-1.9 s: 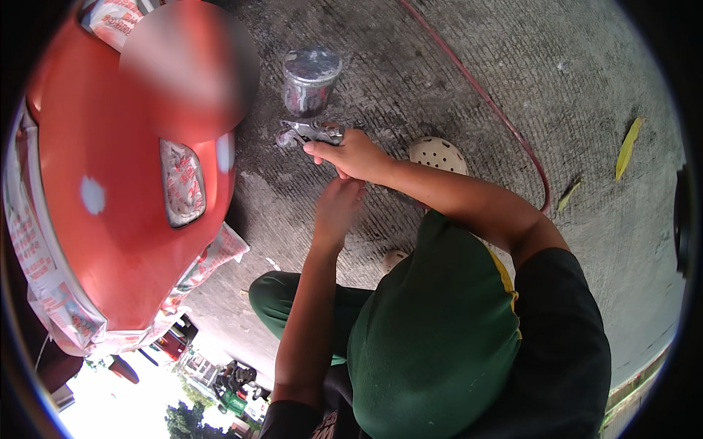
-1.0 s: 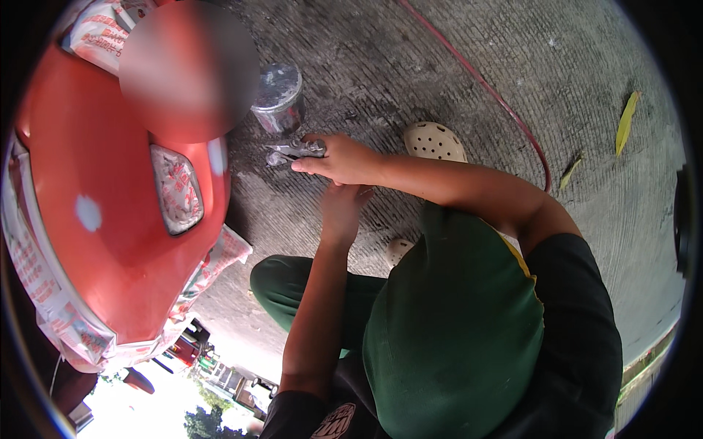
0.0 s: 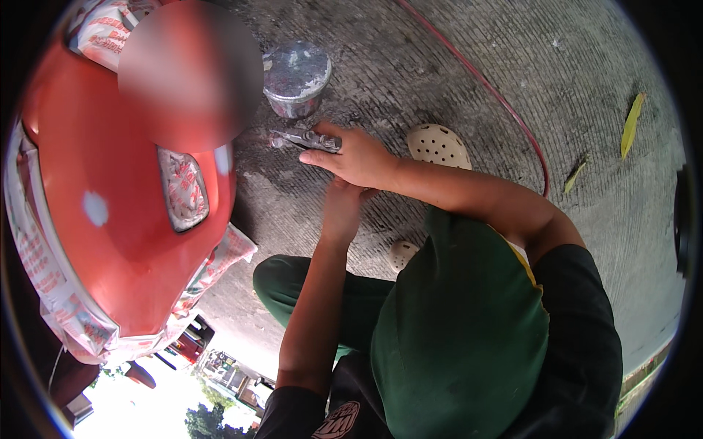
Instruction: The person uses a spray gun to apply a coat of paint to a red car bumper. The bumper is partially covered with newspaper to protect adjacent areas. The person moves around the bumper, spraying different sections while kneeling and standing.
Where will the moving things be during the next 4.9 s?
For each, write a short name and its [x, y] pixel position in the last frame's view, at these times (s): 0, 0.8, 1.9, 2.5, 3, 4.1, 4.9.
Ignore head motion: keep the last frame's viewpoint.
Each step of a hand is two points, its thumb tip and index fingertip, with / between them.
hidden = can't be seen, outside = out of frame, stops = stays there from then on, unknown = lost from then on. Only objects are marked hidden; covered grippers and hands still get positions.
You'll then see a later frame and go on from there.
metal spray gun with paint cup: [301, 132] [307, 131] [303, 150] [282, 141] [279, 168] [218, 201] [195, 167]
red air hose: [489, 86] [484, 79] [447, 44] [405, 14] [397, 17] [189, 127] [200, 140]
left hand: [363, 172]/[371, 162] [365, 169]/[373, 162] [367, 177]/[375, 169] [359, 168]/[368, 158] [357, 187]/[368, 177] [407, 224]/[406, 207] [384, 204]/[378, 187]
right hand: [304, 159]/[313, 137] [310, 158]/[313, 138] [309, 174]/[309, 152] [287, 169]/[293, 140] [286, 197]/[291, 168] [233, 233]/[242, 205] [214, 201]/[233, 175]

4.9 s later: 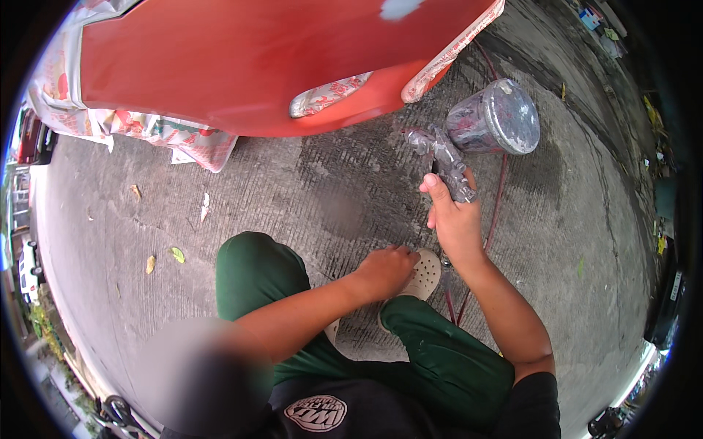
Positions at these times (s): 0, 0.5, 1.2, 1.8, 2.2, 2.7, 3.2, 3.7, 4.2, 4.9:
metal spray gun with paint cup: [446, 147] [451, 162] [472, 162] [447, 176] [449, 178] [415, 185] [414, 198] [422, 190] [401, 183] [429, 183]
red air hose: [502, 181] [500, 193] [501, 187] [501, 200] [497, 205] [506, 170] [505, 177] [498, 245] [489, 262] [490, 269]
left hand: [409, 274]/[409, 261] [426, 266]/[426, 254] [423, 272]/[425, 259] [418, 270]/[419, 257] [414, 282]/[414, 267] [424, 253]/[428, 251] [420, 257]/[426, 255] [398, 245]/[400, 247] [388, 241]/[391, 237] [405, 235]/[406, 233]
right hand: [429, 174]/[433, 176] [435, 185]/[440, 187] [453, 185]/[456, 186] [432, 199]/[438, 192] [433, 203]/[441, 196] [406, 216]/[414, 201] [404, 226]/[415, 208] [412, 203]/[406, 199] [396, 200]/[393, 190] [423, 194]/[416, 186]

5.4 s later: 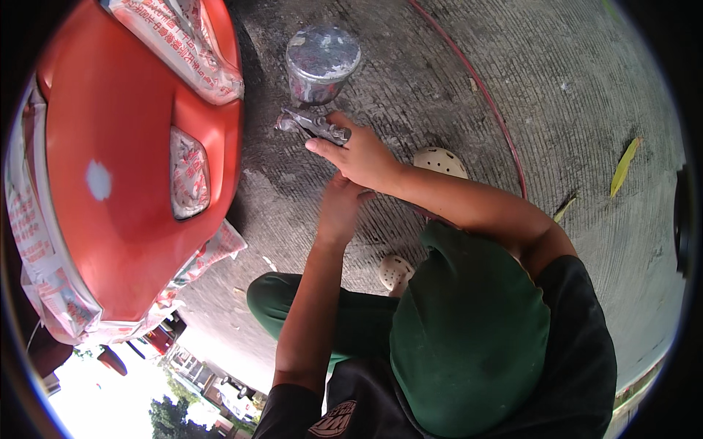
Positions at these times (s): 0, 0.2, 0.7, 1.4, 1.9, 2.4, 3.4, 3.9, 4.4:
metal spray gun with paint cup: [313, 117] [299, 140] [277, 143] [267, 149] [276, 179] [303, 164] [172, 193] [163, 234] [156, 156]
red air hose: [483, 89] [479, 85] [470, 70] [463, 64] [447, 53] [442, 43] [287, 119] [287, 98] [154, 127]
left hand: [364, 172]/[368, 164] [362, 185]/[366, 174] [351, 188]/[355, 174] [346, 184]/[345, 165] [355, 200]/[356, 184] [370, 196]/[376, 186] [326, 228]/[328, 207] [381, 150]/[384, 145] [375, 150]/[373, 138]
right hand: [309, 146]/[321, 127] [300, 166]/[311, 146] [281, 173]/[294, 150] [275, 178]/[289, 149] [287, 205]/[294, 174] [305, 189]/[314, 163] [193, 253]/[201, 204] [193, 291]/[193, 238] [177, 210]/[201, 172]

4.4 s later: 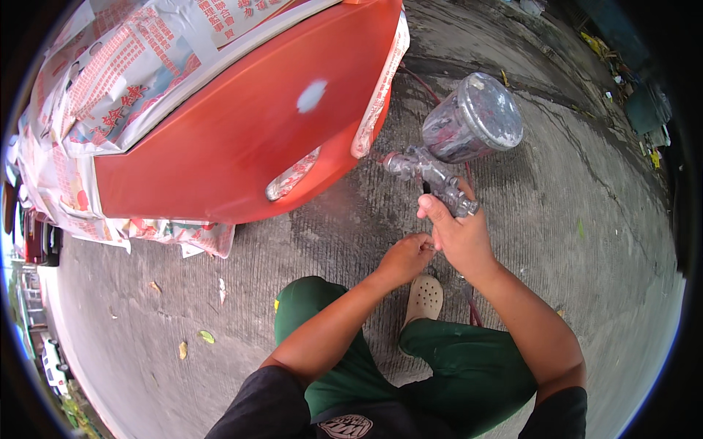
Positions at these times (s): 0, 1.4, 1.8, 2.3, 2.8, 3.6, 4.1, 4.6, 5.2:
metal spray gun with paint cup: [432, 168] [467, 144] [489, 130] [462, 149] [464, 135] [444, 171] [472, 143] [403, 214] [371, 235]
red air hose: [468, 171] [493, 283] [492, 281] [501, 298] [493, 292] [494, 297] [481, 299] [470, 316] [438, 165]
right hand: [422, 198]/[426, 195] [457, 167]/[452, 164] [472, 151]/[471, 148] [452, 184]/[446, 177] [452, 169]/[449, 163] [440, 213]/[441, 189] [455, 179]/[459, 169] [402, 257]/[410, 222] [381, 283]/[382, 260]

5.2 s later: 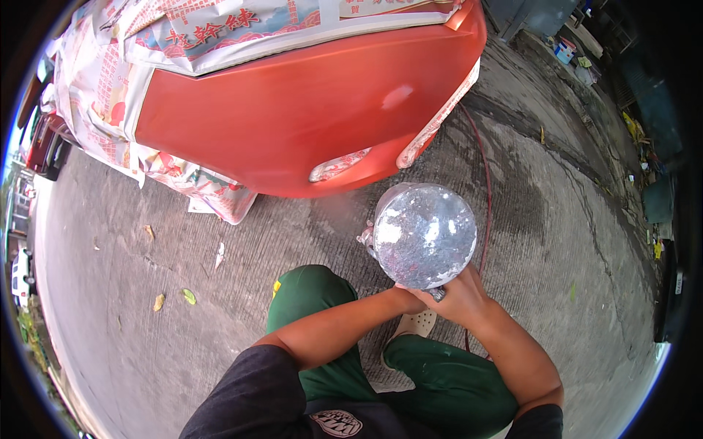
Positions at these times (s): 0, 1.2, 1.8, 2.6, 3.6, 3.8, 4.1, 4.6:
metal spray gun with paint cup: [412, 241] [357, 238] [363, 243] [367, 316] [283, 326] [276, 317] [277, 326] [280, 326]
red air hose: [489, 198] [427, 258] [472, 174] [457, 357] [319, 369] [323, 356] [313, 368] [321, 364]
left hand: [430, 296]/[433, 287] [413, 422]/[403, 412] [455, 419]/[435, 426] [177, 364]/[200, 341] [305, 205]/[328, 204] [298, 192]/[322, 192] [258, 194]/[279, 194] [216, 194]/[241, 187]
right hand: [409, 288]/[415, 267] [348, 270]/[358, 253] [373, 279]/[367, 250] [353, 342]/[362, 336] [247, 342]/[268, 344] [238, 336]/[259, 337] [246, 340]/[266, 341] [254, 333]/[264, 336]

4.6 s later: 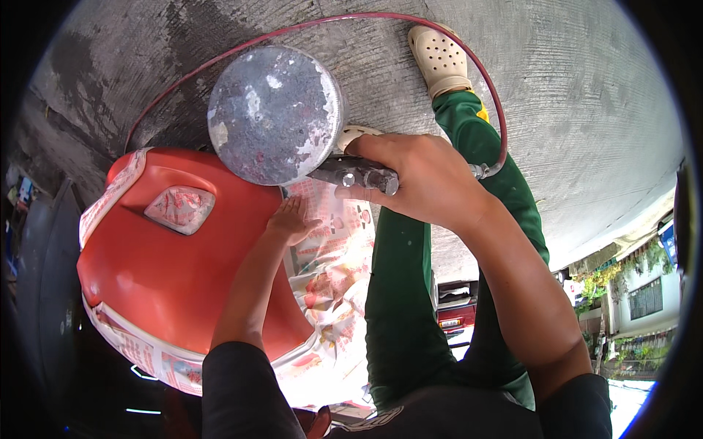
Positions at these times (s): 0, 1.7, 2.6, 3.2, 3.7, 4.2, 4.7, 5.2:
metal spray gun with paint cup: [319, 156] [300, 163] [296, 148] [268, 120] [244, 117] [285, 145] [304, 197] [291, 175]
red air hose: [351, 16] [206, 158] [305, 100] [186, 131] [170, 138] [175, 162] [192, 208] [220, 202]
left hand: [319, 220]/[301, 196] [501, 261]/[491, 239] [469, 203]/[446, 187] [434, 182]/[411, 166] [424, 185]/[399, 171] [432, 190]/[401, 181] [411, 205]/[405, 212] [401, 203]/[392, 211]
right hand: [353, 193]/[361, 157] [317, 178]/[310, 154] [309, 170]/[311, 151] [280, 147]/[280, 123] [257, 141]/[261, 123] [302, 171]/[300, 143] [329, 216]/[316, 184] [318, 197]/[303, 165]

